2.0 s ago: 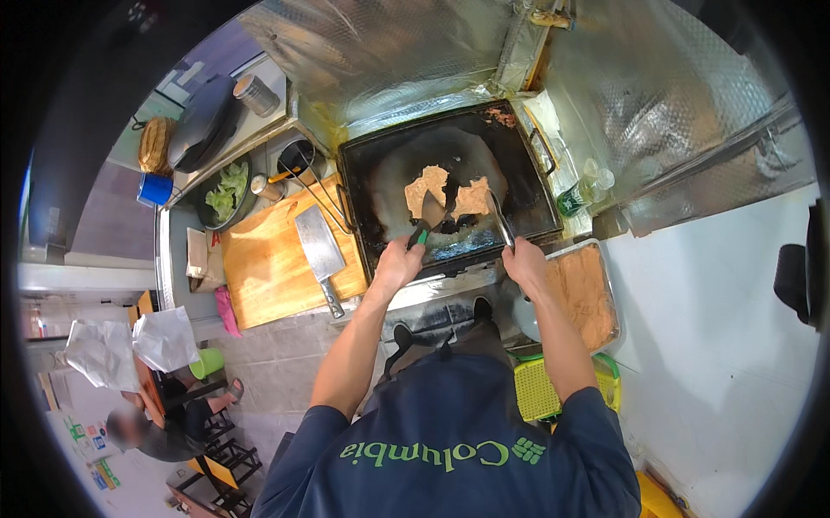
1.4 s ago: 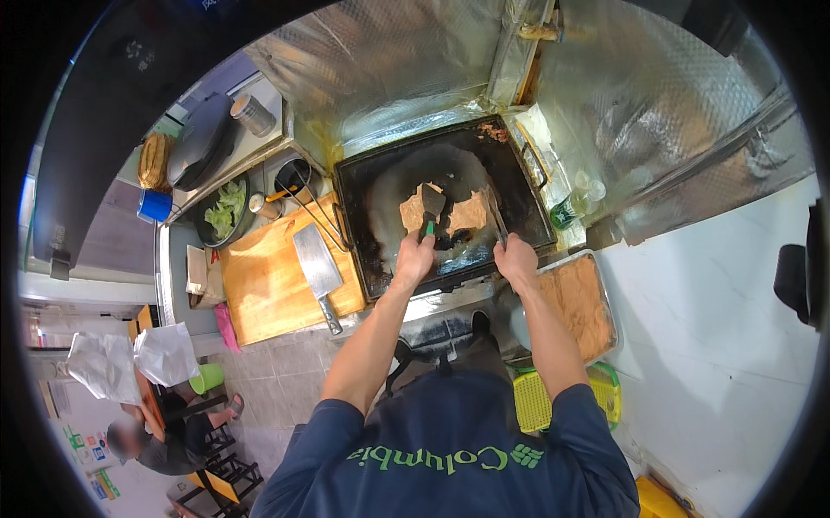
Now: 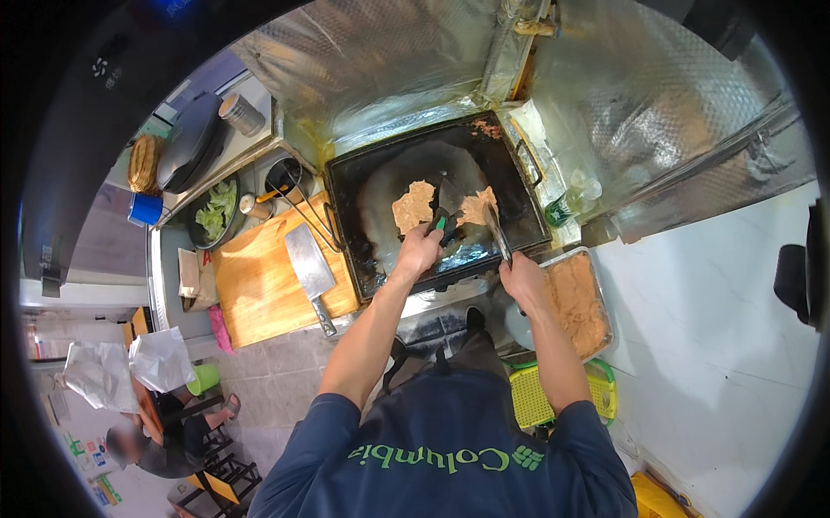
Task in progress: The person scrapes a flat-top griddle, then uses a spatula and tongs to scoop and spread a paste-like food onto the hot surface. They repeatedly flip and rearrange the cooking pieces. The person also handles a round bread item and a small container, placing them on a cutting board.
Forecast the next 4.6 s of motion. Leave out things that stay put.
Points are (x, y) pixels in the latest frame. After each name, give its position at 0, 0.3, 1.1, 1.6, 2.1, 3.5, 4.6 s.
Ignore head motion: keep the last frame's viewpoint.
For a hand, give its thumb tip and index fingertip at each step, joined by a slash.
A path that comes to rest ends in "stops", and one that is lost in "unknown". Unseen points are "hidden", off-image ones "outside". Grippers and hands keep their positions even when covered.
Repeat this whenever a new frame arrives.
green-handled metal spatula: (441, 215) (461, 226) (442, 227) (426, 234) (416, 217) (416, 246) (406, 246)
metal tongs: (499, 237) (498, 219) (488, 233) (486, 231) (480, 222) (476, 245) (465, 250)
broad marinated meat slice: (476, 207) (482, 203) (479, 201) (461, 225) (452, 206) stops
left hand: (438, 230)/(440, 236) (450, 239)/(450, 246) (432, 246)/(430, 250) (413, 256)/(417, 263) (412, 242)/(407, 240) (404, 271)/(409, 278) (397, 269)/(400, 277)
right hand: (505, 261)/(514, 261) (503, 244)/(513, 245) (499, 256)/(507, 256) (496, 252)/(505, 252) (488, 247)/(499, 247) (486, 272)/(497, 269) (477, 275)/(487, 274)

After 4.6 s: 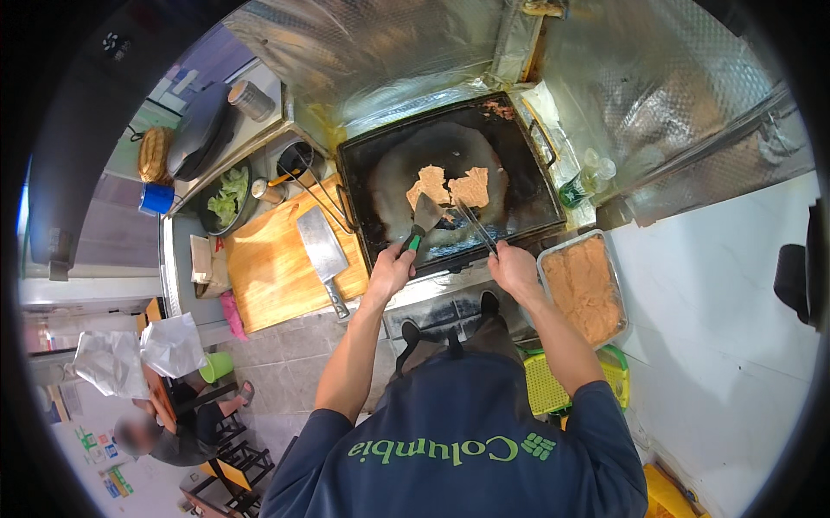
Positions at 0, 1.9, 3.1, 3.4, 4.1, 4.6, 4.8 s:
green-handled metal spatula: (420, 227) (385, 215) (429, 189) (429, 186) (427, 181) stops
metal tongs: (480, 231) (582, 353) (489, 200) (493, 176) (480, 171) (476, 168) (494, 180)
left hand: (411, 250)/(414, 258) (372, 231)/(375, 236) (422, 198)/(428, 207) (420, 196)/(424, 208) (421, 194)/(421, 202) (423, 187)/(424, 198) (417, 193)/(418, 205)
right hand: (492, 256)/(502, 255) (576, 361)/(574, 368) (489, 208)/(495, 215) (496, 195)/(506, 197) (486, 192)/(495, 192) (487, 189)/(496, 189) (501, 201)/(511, 201)

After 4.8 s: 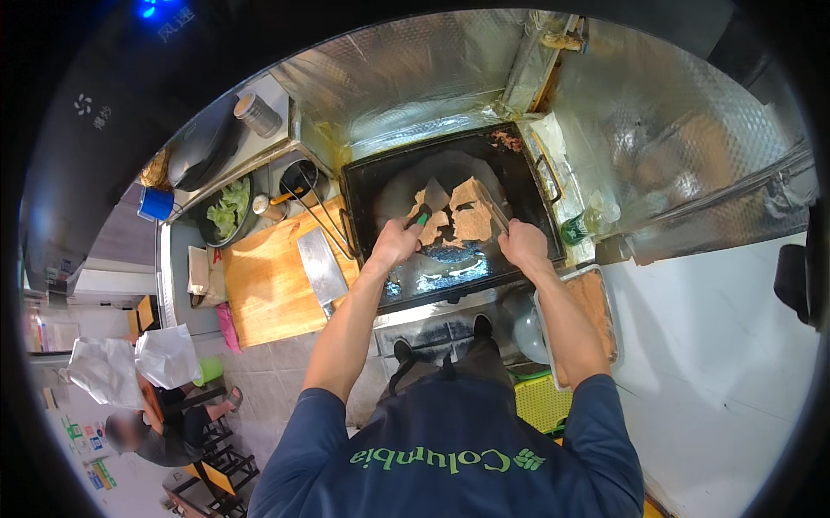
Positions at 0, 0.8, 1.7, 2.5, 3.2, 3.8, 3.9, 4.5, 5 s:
green-handled metal spatula: (429, 210) (407, 238) (389, 240) (390, 245) (391, 253) (387, 247) (386, 246) (425, 238) (400, 246)
metal tongs: (497, 214) (504, 252) (579, 378) (579, 347) (571, 320) (579, 356) (585, 359) (568, 280) (533, 220)
oval marinated meat slice: hidden hidden hidden hidden hidden hidden hidden (536, 238) (505, 217)
left hand: (420, 225)/(420, 236) (397, 255)/(400, 257) (368, 258)/(372, 265) (374, 262)/(378, 266) (375, 271)/(378, 279) (372, 265)/(375, 272) (372, 263)/(375, 270) (415, 257)/(419, 259) (397, 266)/(391, 262)
right hand: (502, 236)/(512, 236) (514, 276)/(524, 277) (568, 395)/(571, 401) (571, 366)/(571, 370) (564, 335)/(564, 343) (573, 359)/(565, 366) (577, 367)/(569, 373) (573, 309)/(579, 314) (537, 245)/(548, 246)

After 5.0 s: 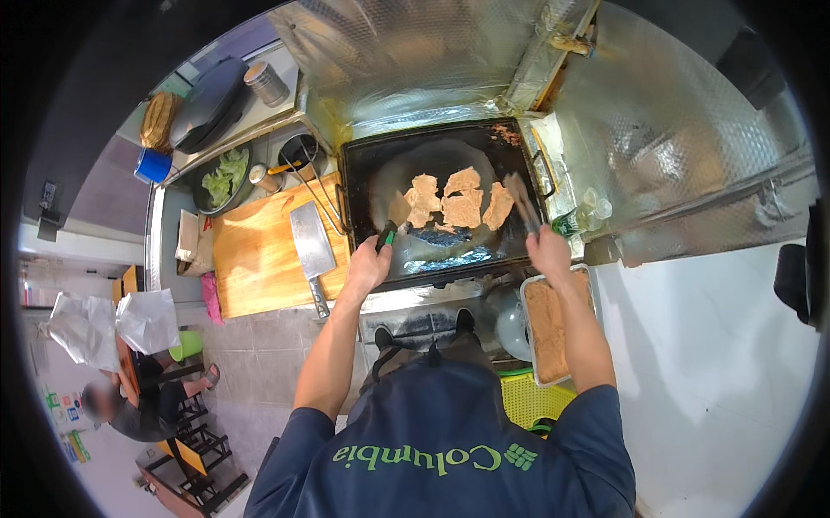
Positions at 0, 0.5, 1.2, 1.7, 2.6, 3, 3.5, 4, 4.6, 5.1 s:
green-handled metal spatula: (393, 224) (419, 227) (415, 237) (417, 221) (414, 236) (420, 222) (427, 231) (449, 221) (456, 211) (439, 213)
metal tongs: (527, 212) (485, 211) (490, 232) (485, 242) (487, 225) (478, 221) (507, 229) (515, 228) (499, 210) (497, 232)
broad marinated meat slice: (462, 210) (462, 210) (463, 207) (458, 217) (449, 230) stops
left hand: (388, 243)/(382, 240) (410, 246)/(409, 249) (403, 261)/(402, 264) (407, 244)/(405, 248) (405, 260)/(400, 256) (411, 247)/(409, 251) (413, 251)/(417, 255) (436, 238)/(440, 246) (446, 224)/(448, 233) (427, 231)/(429, 237)
right hand: (529, 237)/(539, 239) (490, 234)/(501, 234) (503, 257)/(512, 255) (502, 272)/(512, 268) (496, 253)/(507, 252) (487, 248)/(497, 248) (510, 250)/(521, 253) (519, 253)/(529, 256) (505, 235)/(515, 235) (509, 259)/(519, 259)

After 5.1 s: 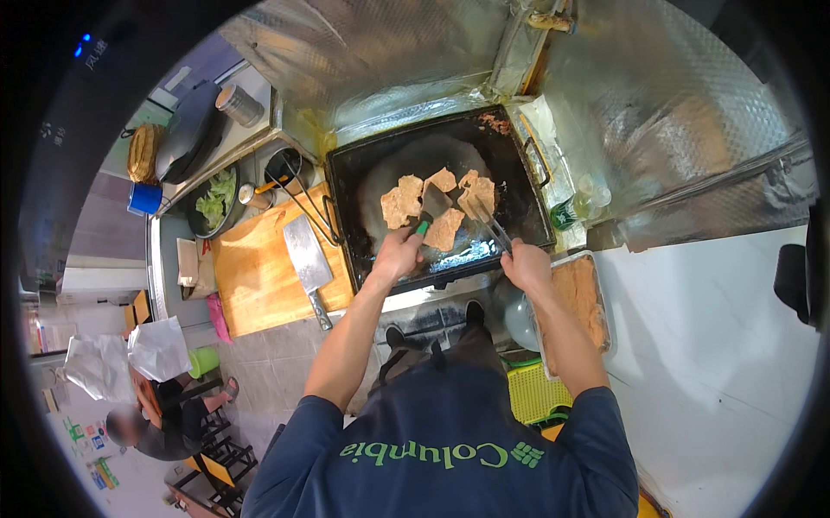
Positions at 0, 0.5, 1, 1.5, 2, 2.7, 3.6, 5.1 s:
green-handled metal spatula: (429, 214) (391, 232) (386, 225) (450, 217) (443, 210) (445, 188) (401, 204) (403, 235)
metal tongs: (493, 227) (467, 235) (487, 212) (501, 208) (496, 197) (496, 201) (483, 206) (489, 244)
left hand: (419, 234)/(422, 239) (384, 258)/(385, 262) (382, 246)/(383, 245) (437, 233)/(436, 243) (434, 228)/(435, 237) (438, 207)/(433, 204) (397, 228)/(396, 230) (393, 262)/(394, 258)
right hand: (507, 253)/(518, 252) (484, 259)/(494, 255) (499, 240)/(509, 239) (508, 233)/(518, 235) (501, 221)/(508, 223) (503, 227)/(512, 228) (495, 233)/(504, 233) (501, 271)/(510, 269)

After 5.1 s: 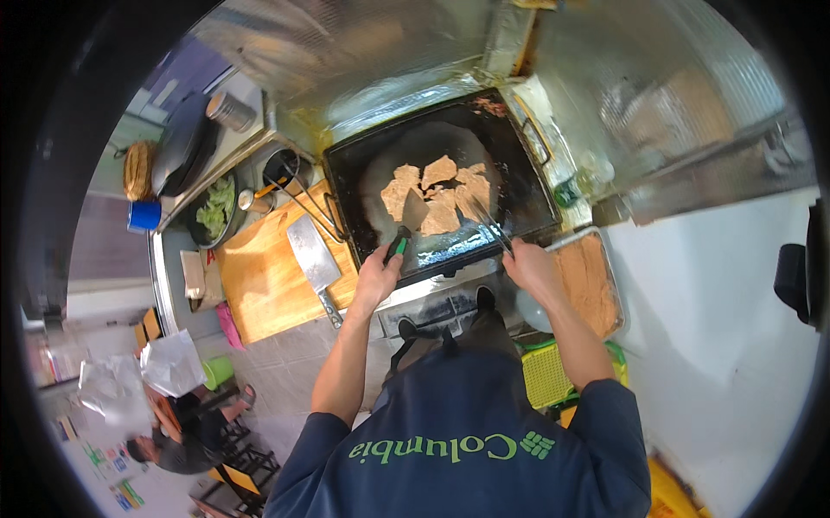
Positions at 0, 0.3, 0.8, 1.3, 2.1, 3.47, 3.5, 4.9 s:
green-handled metal spatula: (407, 227) (381, 224) (380, 222) (380, 232) (382, 231) (388, 225) (390, 225) (443, 174)
metal tongs: (494, 228) (540, 246) (586, 278) (586, 272) (581, 294) (607, 322) (610, 320) (491, 185)
long marinated meat slice: hidden hidden hidden hidden hidden (613, 279) (613, 275) (481, 157)
left hand: (400, 254)/(400, 251) (372, 250)/(375, 248) (365, 245)/(367, 252) (366, 255)/(369, 261) (370, 254)/(373, 259) (379, 247)/(383, 252) (382, 248)/(386, 252) (438, 196)/(441, 203)
right hand: (509, 254)/(518, 252) (544, 279)/(550, 282) (582, 298)/(586, 302) (581, 293)/(583, 299) (578, 298)/(576, 306) (599, 333)/(594, 341) (600, 335)/(596, 342) (497, 205)/(507, 207)

